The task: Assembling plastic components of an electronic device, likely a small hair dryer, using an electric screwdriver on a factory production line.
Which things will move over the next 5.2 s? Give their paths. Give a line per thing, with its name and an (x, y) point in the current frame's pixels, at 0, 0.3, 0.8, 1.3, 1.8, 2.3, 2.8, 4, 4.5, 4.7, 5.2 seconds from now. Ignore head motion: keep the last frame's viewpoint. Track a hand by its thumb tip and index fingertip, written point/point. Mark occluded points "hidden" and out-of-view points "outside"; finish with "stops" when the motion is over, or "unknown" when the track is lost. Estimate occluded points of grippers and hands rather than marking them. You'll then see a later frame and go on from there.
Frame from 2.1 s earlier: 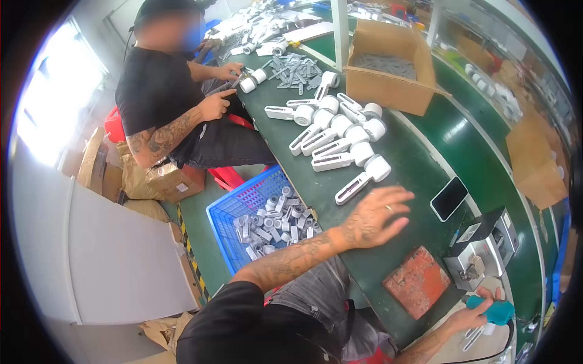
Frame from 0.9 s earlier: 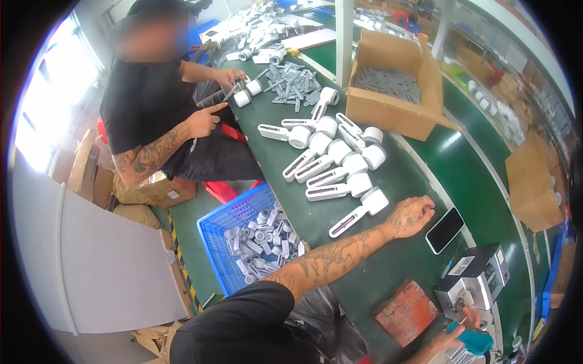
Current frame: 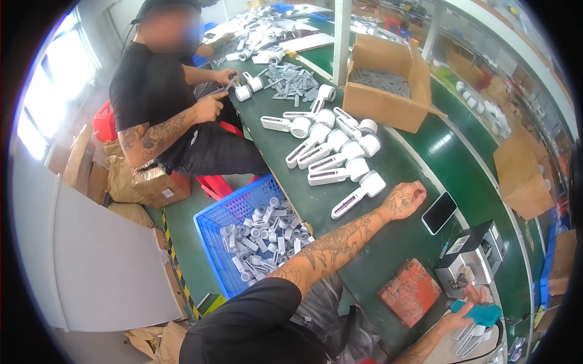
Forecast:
teal electric screwdriver: (479, 313) (480, 313) (477, 332) outside outside (457, 355) (461, 345) (505, 293) (500, 280) (493, 301) (482, 296)
white plastic handheld fan: hidden hidden hidden (481, 326) (471, 316) (445, 317) (426, 310) (430, 301) (430, 301) (430, 302) (423, 296)
left hand: (424, 195)/(421, 193) (424, 195)/(423, 191) (431, 205)/(426, 205) (472, 329)/(472, 316) (472, 325)/(465, 309) (431, 317)/(446, 308) (413, 312)/(421, 304) (429, 297)/(432, 291) (428, 296)/(431, 293) (430, 298)/(434, 294) (422, 290)/(423, 286)
right hand: (472, 301)/(482, 290) (474, 301)/(477, 289) (473, 311)/(478, 303) (450, 354)/(464, 354) (444, 362)/(458, 363) (448, 344)/(462, 339) (453, 335)/(460, 326) (503, 282)/(494, 271) (493, 270)/(482, 269) (488, 289)/(478, 283) (472, 289)/(463, 282)

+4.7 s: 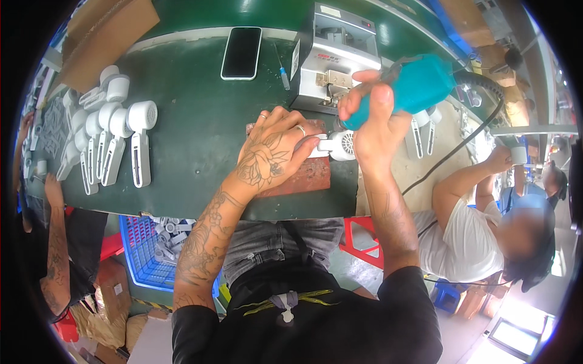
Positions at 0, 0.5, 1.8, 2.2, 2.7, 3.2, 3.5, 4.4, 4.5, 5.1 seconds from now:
teal electric screwdriver: (405, 90) (380, 92) (417, 99) (398, 118) (400, 119) (425, 116) (421, 119) (427, 126) (406, 112) (439, 194)
white plastic handheld fan: (320, 146) (305, 146) (320, 143) (318, 145) (321, 147) (284, 129) (197, 125) (166, 132) (154, 139) (154, 139)
white plastic handheld fan: (416, 133) (416, 133) (416, 133) (416, 133) (416, 133) hidden hidden hidden hidden (393, 117)
left hand: (314, 143)/(318, 133) (297, 143)/(296, 136) (310, 141)/(308, 133) (309, 143)/(300, 141) (316, 150)/(313, 135) (274, 143)/(275, 150) (173, 139)/(219, 148) (165, 152)/(146, 157) (147, 156)/(122, 159) (397, 149)/(389, 125)
right hand: (378, 81)/(356, 81) (352, 97)/(335, 95) (397, 95)/(365, 86) (375, 121)/(352, 109) (384, 120)/(359, 117) (413, 105)/(401, 95) (413, 108)/(396, 96) (413, 113)/(397, 104) (384, 101)/(372, 98) (425, 192)/(420, 172)

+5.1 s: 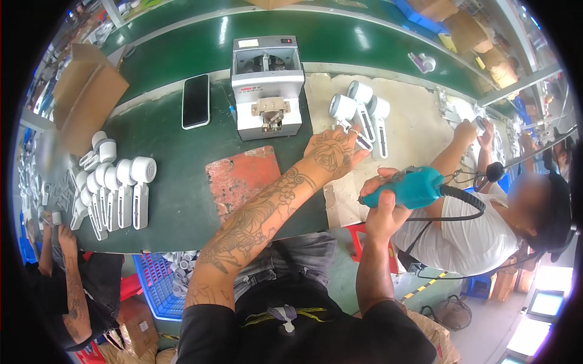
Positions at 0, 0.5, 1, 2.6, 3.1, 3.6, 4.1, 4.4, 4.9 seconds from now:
teal electric screwdriver: (407, 189) (371, 160) (378, 153) (313, 117) (310, 68) (329, 107) (321, 125) (319, 120) (395, 174)
white plastic handheld fan: (348, 122) (305, 158) (270, 178) (269, 175) (266, 168) (270, 167) (271, 169) (267, 165) (156, 197)
left hand: (364, 152)/(353, 130) (295, 177)/(296, 155) (277, 182)/(272, 173) (277, 173)/(270, 165) (271, 164)/(269, 159) (270, 163)/(269, 156) (271, 166)/(270, 160) (268, 166)/(266, 157) (175, 205)/(163, 194)
right hand: (385, 191)/(383, 171) (349, 166)/(345, 152) (379, 166)/(344, 130) (282, 129)/(282, 128) (277, 68)/(276, 71) (293, 108)/(287, 106) (288, 137)/(287, 134) (289, 133)/(285, 133) (411, 182)/(374, 153)

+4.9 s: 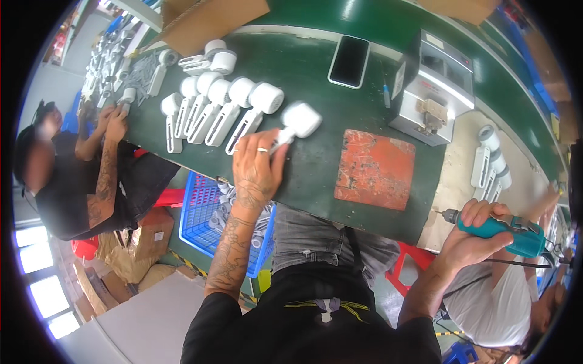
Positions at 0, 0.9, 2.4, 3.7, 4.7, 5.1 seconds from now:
teal electric screwdriver: (503, 232) (488, 219) (492, 254) (485, 111) (480, 133) (494, 130)
white plastic handheld fan: (252, 116) (218, 96) stops
white plastic handheld fan: (286, 134) (226, 111) stops
white plastic handheld fan: (484, 155) (484, 155) (489, 157) (411, 169) stops
left hand: (288, 149)/(281, 133) (230, 117)/(199, 103) (480, 166)/(473, 150) (402, 166)/(407, 157) stops
right hand: (512, 246)/(495, 205) (488, 229)/(472, 193) (477, 252)/(479, 228) (466, 100)/(452, 100) (456, 131)/(441, 130) (473, 113)/(453, 105)

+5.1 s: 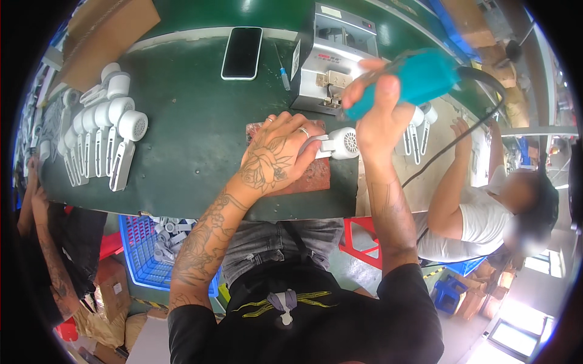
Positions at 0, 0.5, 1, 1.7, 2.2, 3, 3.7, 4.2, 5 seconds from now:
teal electric screwdriver: (408, 83) (392, 63) (406, 116) (411, 128) (423, 110) (407, 110) stops
white plastic handheld fan: (322, 147) (320, 145) (324, 145) (326, 150) (241, 120) (215, 139) (190, 134) (197, 142) (189, 142)
left hand: (315, 145)/(312, 134) (314, 144)/(314, 134) (314, 146)/(313, 135) (318, 156)/(317, 140) (225, 130)/(255, 140) (192, 159)/(233, 159) (201, 160)/(185, 146) (197, 181)/(184, 176) (193, 179)/(179, 174)
right hand: (380, 71)/(355, 68) (374, 56)/(354, 62) (384, 117)/(359, 106) (399, 129)/(368, 117) (412, 97)/(398, 92) (393, 100)/(379, 92) (390, 100)/(374, 94) (399, 100)/(382, 90) (395, 104)/(380, 91)

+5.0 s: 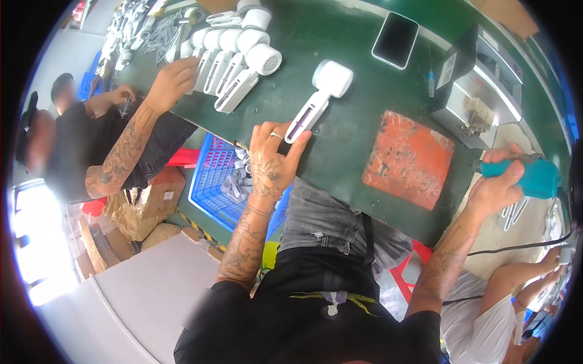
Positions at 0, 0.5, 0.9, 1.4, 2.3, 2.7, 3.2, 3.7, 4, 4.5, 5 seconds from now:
teal electric screwdriver: (524, 175) (523, 174) (523, 172) (522, 173) (512, 152) (508, 269) (509, 270) (527, 256) (553, 144) (537, 127) (526, 149)
white plastic handheld fan: (318, 100) (273, 80) (277, 75) (270, 71) hidden hidden hidden hidden hidden hidden hidden
white plastic handheld fan: hidden hidden hidden hidden (523, 187) (517, 183) (512, 178) (454, 184) (448, 174) (449, 164) (447, 166)
left hand: (307, 137)/(295, 126) (266, 110)/(236, 92) (275, 89)/(242, 61) (269, 86)/(237, 60) (224, 58)/(202, 40) (514, 203)/(510, 178) (499, 183)/(496, 168) (429, 181)/(435, 167) (436, 162)/(440, 156) (437, 155)/(447, 151) (439, 158)/(445, 150)
right hand: (521, 164)/(509, 143) (517, 160)/(508, 142) (517, 157)/(508, 142) (516, 159)/(508, 144) (499, 143)/(498, 127) (499, 261)/(504, 235) (502, 264)/(506, 239) (525, 273)/(515, 211) (545, 127)/(521, 102) (522, 109)/(504, 102) (514, 136)/(493, 123)

